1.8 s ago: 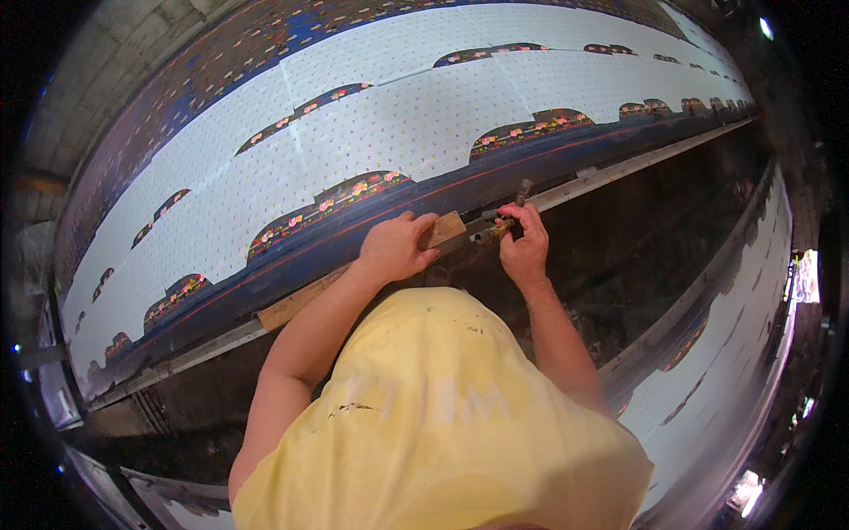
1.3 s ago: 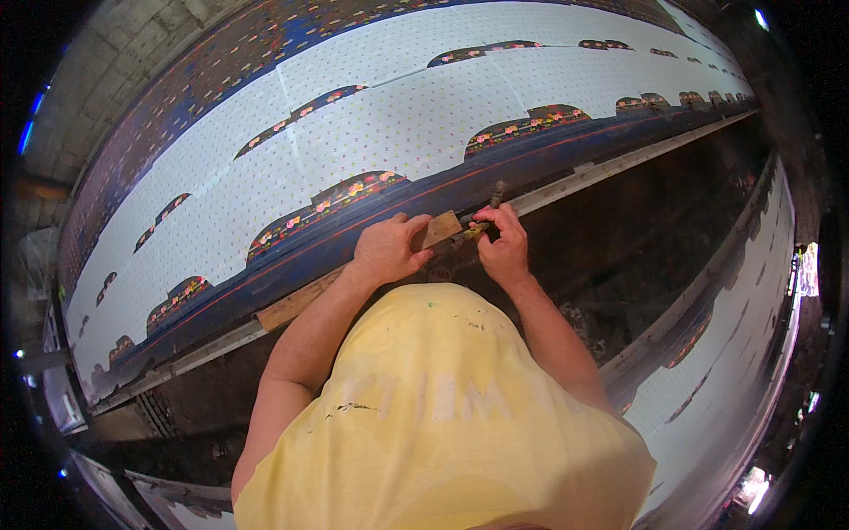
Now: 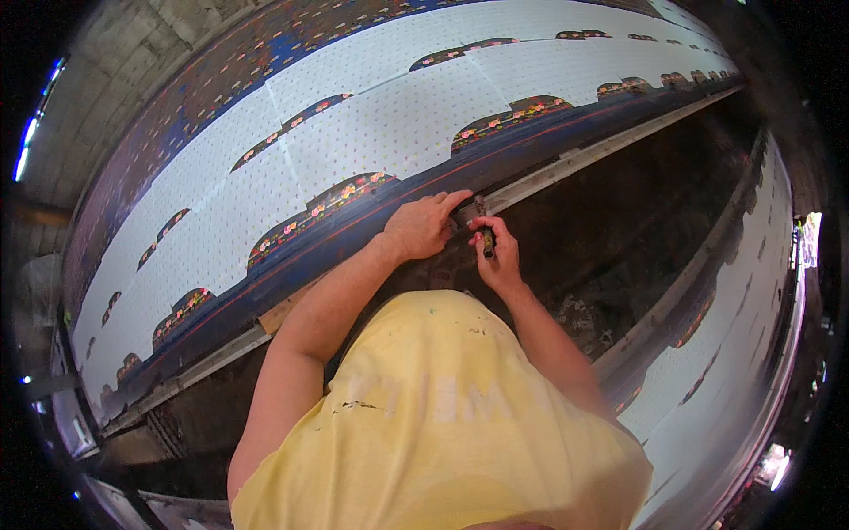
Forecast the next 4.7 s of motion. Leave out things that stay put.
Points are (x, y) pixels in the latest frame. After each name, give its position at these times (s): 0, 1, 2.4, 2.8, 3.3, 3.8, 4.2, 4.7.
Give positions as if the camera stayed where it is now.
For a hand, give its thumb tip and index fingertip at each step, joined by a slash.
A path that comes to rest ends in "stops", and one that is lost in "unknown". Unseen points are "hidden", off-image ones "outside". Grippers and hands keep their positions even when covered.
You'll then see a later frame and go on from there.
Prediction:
Y-shaped socket wrench: (484, 228) (495, 239) (470, 256) (470, 252) (523, 252) (504, 255) (545, 247) (498, 230)
left hand: (445, 231)/(464, 193) (445, 228)/(473, 196) (442, 230)/(454, 211) (438, 231)/(449, 210) (419, 243)/(406, 227) (410, 251)/(390, 242) stops
right hand: (476, 236)/(475, 223) (484, 237)/(485, 227) (462, 252)/(467, 247) (458, 249)/(459, 252) (509, 246)/(509, 239) (482, 251)/(485, 245) (510, 239)/(511, 240) (480, 229)/(478, 227)

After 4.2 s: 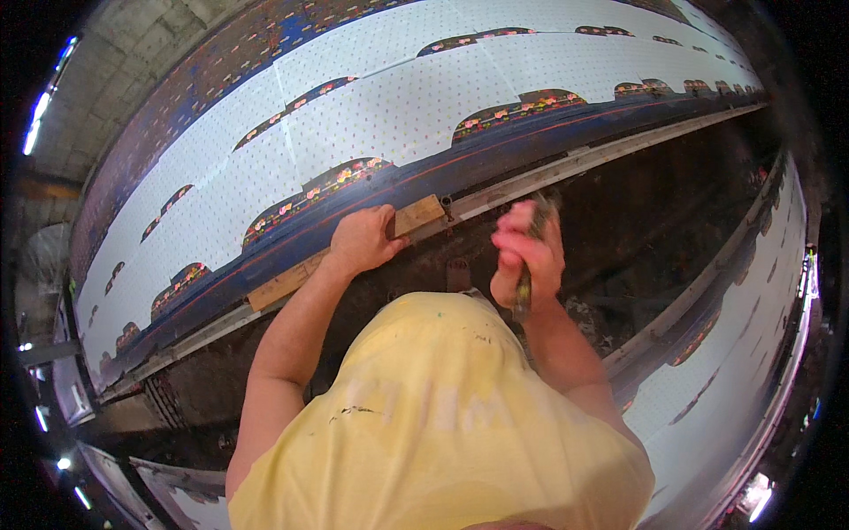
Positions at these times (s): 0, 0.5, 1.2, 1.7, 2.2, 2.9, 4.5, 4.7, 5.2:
Y-shaped socket wrench: (533, 249) (496, 225) (467, 247) (463, 252) (463, 254) (471, 253) (462, 250) (515, 236) (487, 233)
left hand: (404, 242)/(385, 232) (409, 240)/(387, 228) (438, 223)/(456, 199) (435, 221)/(458, 198) (436, 224)/(451, 208) (437, 224)/(451, 207) (387, 258)/(370, 235) (387, 253)/(368, 231) (385, 251)/(368, 228)
right hand: (496, 238)/(497, 238) (478, 223)/(475, 221) (465, 251)/(466, 229) (460, 256)/(465, 236) (455, 253)/(461, 243) (465, 243)/(464, 252) (464, 240)/(460, 249) (503, 225)/(494, 231) (460, 230)/(457, 236)

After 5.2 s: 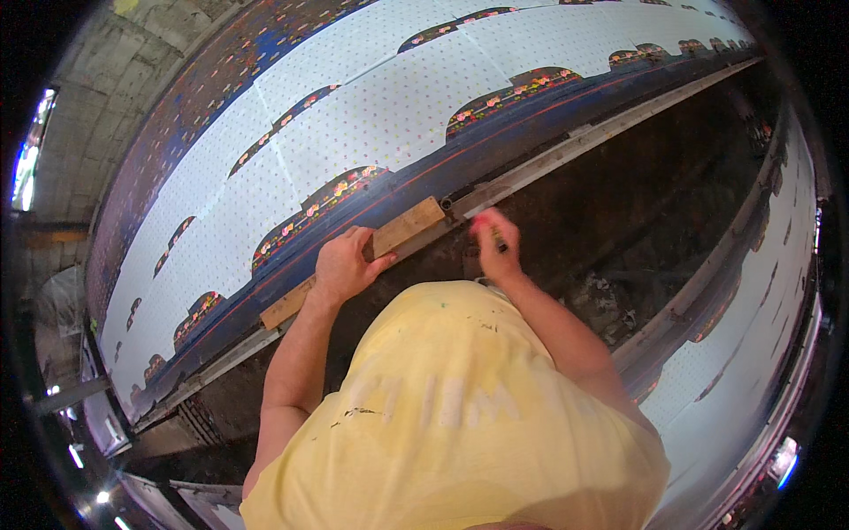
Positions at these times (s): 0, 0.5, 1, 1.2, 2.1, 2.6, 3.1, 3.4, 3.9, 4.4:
wooden plank: (352, 262) (350, 262) (347, 266) (345, 266) (342, 242) (487, 164) (557, 150) (545, 160) (523, 159) (531, 163)
Y-shaped socket wrench: (492, 228) (494, 210) (548, 185) (531, 187) (534, 187) (629, 96) hidden hidden hidden hidden
small metal stop clamp: hidden hidden hidden hidden hidden hidden (639, 61) (637, 57) (625, 58) (617, 98)
left hand: (391, 260)/(372, 239) (389, 259)/(369, 241) (385, 266)/(363, 249) (390, 269)/(363, 256) (385, 243)/(355, 223) (525, 171)/(509, 144) (592, 147)/(578, 130) (586, 153)/(571, 136) (572, 155)/(553, 140) (573, 156)/(556, 136)
right hand: (464, 229)/(462, 235) (483, 214)/(483, 221) (536, 184)/(530, 190) (520, 188)/(516, 190) (515, 188)/(511, 175) (622, 96)/(621, 83) (648, 69)/(639, 51) (649, 65)/(645, 53) (629, 66)/(628, 57) (623, 108)/(619, 93)

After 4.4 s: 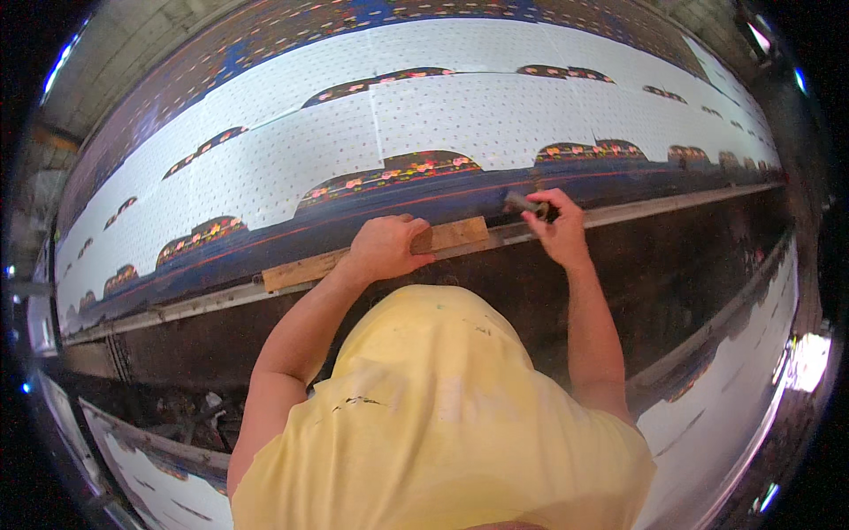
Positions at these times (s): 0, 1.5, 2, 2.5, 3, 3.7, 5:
Y-shaped socket wrench: hidden (505, 229) (507, 262) (475, 264) (485, 279) (502, 288) (484, 280)
small metal stop clamp: (525, 204) (484, 230) (493, 238) (469, 234) (484, 250) (483, 242) (482, 253)
left hand: (430, 261)/(422, 232) (431, 259)/(434, 222) (470, 241)/(488, 220) (458, 234)/(479, 218) (473, 236)/(488, 225) stops
right hand: (530, 217)/(530, 198) (501, 237)/(503, 223) (491, 262)/(503, 245) (470, 265)/(478, 258) (484, 269)/(488, 265) (496, 275)/(497, 270) (478, 277)/(487, 267)

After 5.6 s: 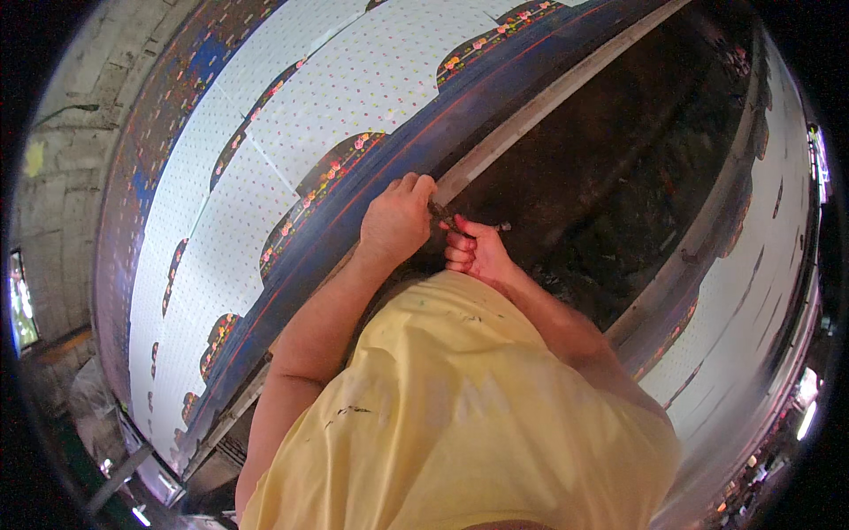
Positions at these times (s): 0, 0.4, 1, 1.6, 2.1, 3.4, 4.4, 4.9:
Y-shaped socket wrench: (462, 229) (479, 226) (459, 234) (462, 231) (476, 237) (466, 215) (478, 194) (497, 201)
small metal stop clamp: (436, 211) (430, 209) (434, 213) (429, 205) (428, 200) (418, 199) stops
left hand: (423, 210)/(429, 191) (422, 210)/(432, 178) (421, 212)/(431, 183) (430, 221)/(434, 192) (436, 226)/(437, 196) (388, 254)/(367, 242) (385, 256)/(364, 235) (386, 259)/(365, 244)
right hand: (457, 216)/(447, 225) (461, 227)/(461, 206) (454, 236)/(452, 213) (452, 232)/(453, 216) (456, 229)/(455, 227) (460, 220)/(468, 218) (461, 186)/(459, 203) (484, 193)/(478, 213)

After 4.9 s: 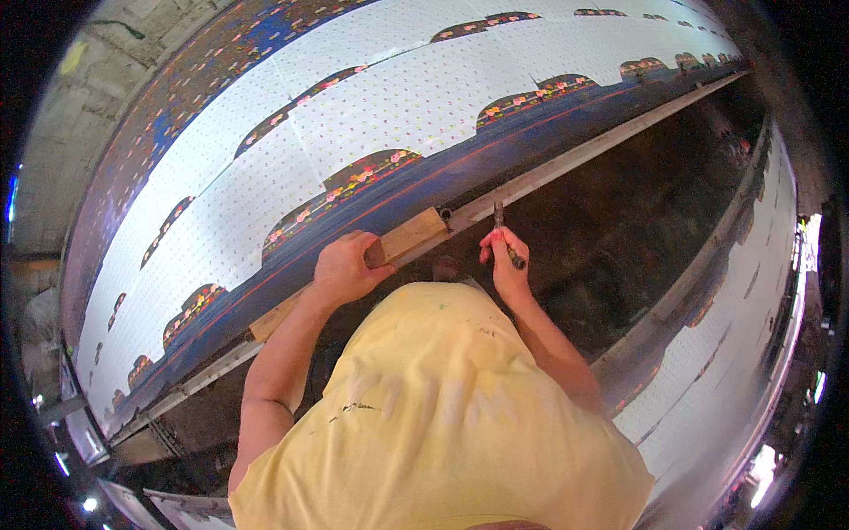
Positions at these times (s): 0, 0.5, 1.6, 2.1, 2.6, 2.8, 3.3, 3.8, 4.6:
wooden plank: (348, 273) (371, 291) (497, 171) (556, 162) (541, 167) (535, 168) (531, 169) (527, 171) (521, 175)
Y-shaped socket wrench: (504, 238) (531, 257) (585, 92) stops
small metal stop clamp: hidden hidden (648, 74) (639, 77) (643, 91) (642, 113) (623, 126) (619, 130) (615, 134)
left hand: (390, 270)/(374, 251) (389, 312)/(394, 274) (525, 177)/(519, 134) (579, 165)/(578, 133) (563, 173)/(557, 141) (557, 174)/(551, 144) (563, 169)/(555, 143) (567, 167)/(555, 140) (587, 149)/(583, 122)
right hand: (493, 230)/(482, 247) (518, 253)/(509, 260) (582, 106)/(577, 80) (636, 84)/(628, 68) (632, 104)/(630, 92) (621, 131)/(620, 115) (607, 141)/(605, 125) (605, 142)/(601, 128) (604, 146)/(593, 129)

